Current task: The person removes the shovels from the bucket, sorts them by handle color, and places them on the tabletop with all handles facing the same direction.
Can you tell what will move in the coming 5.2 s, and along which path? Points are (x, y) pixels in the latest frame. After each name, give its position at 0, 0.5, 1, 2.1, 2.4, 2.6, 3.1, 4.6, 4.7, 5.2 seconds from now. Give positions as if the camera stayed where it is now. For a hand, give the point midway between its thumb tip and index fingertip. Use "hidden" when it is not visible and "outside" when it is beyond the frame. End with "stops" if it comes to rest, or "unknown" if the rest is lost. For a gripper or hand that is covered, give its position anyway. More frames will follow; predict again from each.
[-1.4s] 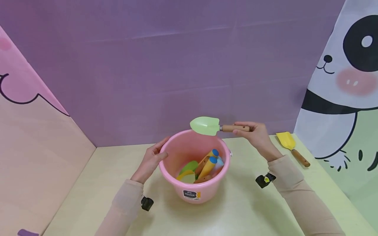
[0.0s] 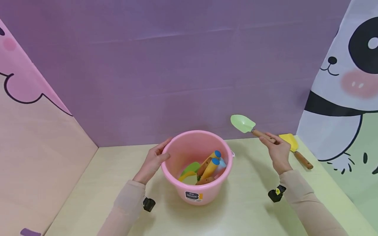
light green shovel with wooden handle: (253, 130) (264, 134) (274, 140) (276, 150) stops
right hand: (255, 134) (265, 138) (274, 143) (275, 153) (276, 155) (275, 155) (275, 156) (275, 155) (275, 154) (282, 144)

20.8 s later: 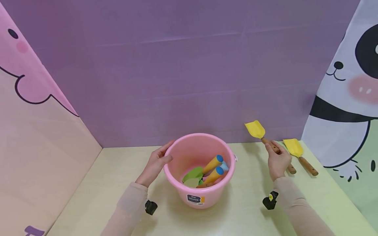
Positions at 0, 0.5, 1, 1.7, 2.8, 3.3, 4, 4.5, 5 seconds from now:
yellow shovel with wooden handle: (263, 139) (265, 143) (271, 150) (270, 153) (270, 157) stops
right hand: (262, 141) (263, 145) (268, 150) (267, 155) (265, 157) (264, 161) (263, 163) (263, 163) (265, 159)

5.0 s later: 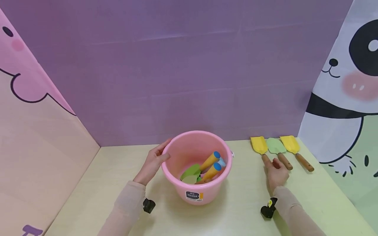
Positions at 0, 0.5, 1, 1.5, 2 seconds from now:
right hand: (262, 156) (266, 152) (259, 141) (243, 151) (230, 148)

